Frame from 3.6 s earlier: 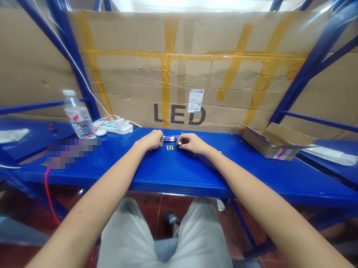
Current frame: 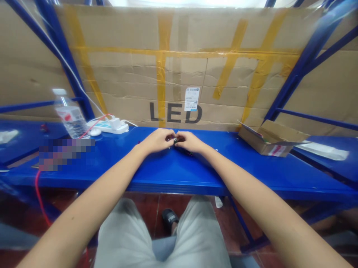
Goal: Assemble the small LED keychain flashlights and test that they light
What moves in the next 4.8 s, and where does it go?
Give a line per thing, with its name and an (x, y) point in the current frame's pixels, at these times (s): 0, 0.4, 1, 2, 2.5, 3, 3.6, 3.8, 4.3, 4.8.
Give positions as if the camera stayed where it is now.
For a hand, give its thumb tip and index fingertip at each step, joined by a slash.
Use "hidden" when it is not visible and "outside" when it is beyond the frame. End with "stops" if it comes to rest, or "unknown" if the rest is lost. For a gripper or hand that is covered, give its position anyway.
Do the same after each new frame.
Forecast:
green mini flashlight: (175, 141) (174, 140) (170, 134) (174, 130) (175, 132) (175, 135) (172, 135) (172, 135) (178, 137) (178, 136)
small silver flashlight end cap: hidden hidden hidden (180, 128) (179, 131) (178, 134) (179, 134) stops
left hand: (173, 140)/(176, 140) (174, 140)/(177, 140) (170, 127)/(171, 125) (176, 133)/(176, 131) (177, 135)/(178, 133) (176, 133)/(173, 139) (177, 135)/(176, 137) (177, 135)/(176, 137) (178, 139)/(177, 142) (179, 138)/(178, 140)
right hand: (177, 145)/(175, 142) (176, 145)/(175, 142) (192, 132)/(189, 131) (180, 130)/(179, 128) (180, 133)/(178, 132) (180, 135)/(177, 136) (181, 134)/(180, 139) (180, 134)/(182, 140) (179, 138)/(184, 140) (181, 138)/(185, 138)

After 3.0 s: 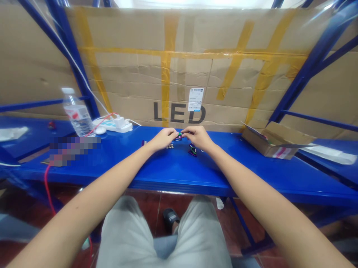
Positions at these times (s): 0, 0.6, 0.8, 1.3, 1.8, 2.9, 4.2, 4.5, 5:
small keychain clip: hidden hidden hidden hidden hidden (193, 147) (180, 139) stops
left hand: (180, 132)/(176, 139) (180, 135)/(179, 137) (181, 135)/(180, 137) (181, 139)/(181, 141) (182, 138)/(182, 140) (178, 131)/(180, 131) (176, 140)/(179, 141) (176, 139)/(180, 141) (174, 138)/(177, 137)
right hand: (184, 135)/(180, 135) (184, 134)/(183, 139) (184, 134)/(185, 139) (182, 138)/(188, 140) (184, 138)/(188, 138) (192, 153)/(198, 152) (183, 143)/(178, 145) (182, 143)/(177, 145) (183, 141)/(182, 142)

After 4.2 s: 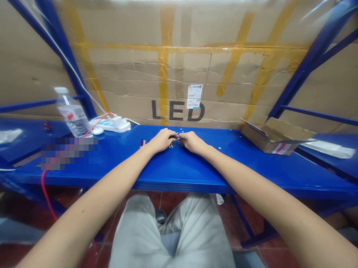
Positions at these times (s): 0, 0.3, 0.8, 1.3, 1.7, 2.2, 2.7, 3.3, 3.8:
left hand: (175, 138)/(178, 139) (176, 138)/(179, 139) (173, 137)/(176, 135) (178, 133)/(175, 132) (164, 114)/(173, 124) (162, 117)/(170, 124) stops
right hand: (182, 141)/(178, 143) (182, 142)/(176, 143) (183, 139)/(181, 140) (179, 136)/(179, 137) (176, 136)/(175, 138) (173, 138)/(172, 140) stops

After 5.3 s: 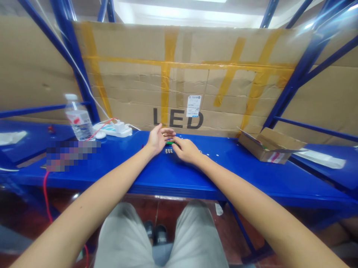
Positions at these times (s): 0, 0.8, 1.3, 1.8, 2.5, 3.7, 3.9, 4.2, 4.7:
purple mini flashlight body: hidden hidden hidden hidden hidden (177, 137) (182, 137) (183, 137) (179, 144)
left hand: (161, 124)/(172, 130) (161, 123)/(172, 130) (169, 126)/(173, 133) (170, 141)/(169, 141) (166, 146)/(164, 144) (180, 149)/(181, 136) (174, 141)/(175, 136) (167, 151)/(167, 151) (161, 152)/(163, 152)
right hand: (173, 144)/(170, 144) (173, 144)/(170, 143) (176, 142)/(172, 141) (177, 142)/(173, 139) (180, 143)/(175, 141) (176, 141)/(176, 144) (181, 140)/(182, 141) (181, 140)/(183, 141) (179, 148)/(179, 146)

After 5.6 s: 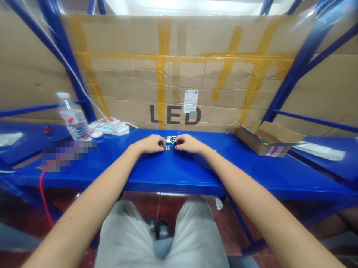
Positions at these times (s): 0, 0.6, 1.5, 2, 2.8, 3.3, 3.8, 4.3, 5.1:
purple mini flashlight body: (175, 142) (179, 139) (179, 138) (178, 137) (180, 138) (181, 136) (182, 135) (183, 134) (183, 131)
left hand: (162, 150)/(165, 149) (175, 141)/(177, 140) (175, 141)/(178, 139) (175, 143)/(176, 141) (180, 145)/(181, 138) (181, 144)/(181, 142) (181, 144)/(182, 142) (180, 141)/(181, 141) (172, 129)/(173, 127)
right hand: (176, 148)/(177, 146) (181, 143)/(177, 142) (181, 142)/(177, 140) (181, 138)/(175, 138) (179, 134)/(180, 134) (179, 131)/(185, 133) (180, 131)/(186, 133) (182, 132)/(186, 134) (185, 131)/(185, 129)

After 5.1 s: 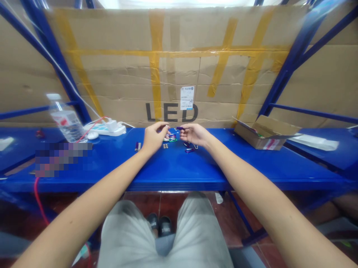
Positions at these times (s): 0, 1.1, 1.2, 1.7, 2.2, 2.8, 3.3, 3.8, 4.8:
purple mini flashlight body: (180, 129) (177, 132) (177, 133) (177, 134) (177, 134) (176, 134) (176, 134) (176, 135) (177, 140)
left hand: (169, 127)/(170, 125) (171, 131)/(172, 130) (174, 133)/(174, 132) (175, 135)/(176, 133) (176, 135)/(177, 133) (176, 136)/(177, 135) (176, 136)/(179, 129) (178, 138)/(181, 128) (166, 130)/(167, 131)
right hand: (182, 128)/(182, 127) (179, 137)/(176, 130) (179, 137)/(176, 131) (179, 137)/(177, 131) (179, 137)/(177, 132) (179, 137)/(177, 131) (179, 137)/(177, 131) (180, 138)/(177, 131) (175, 145)/(177, 143)

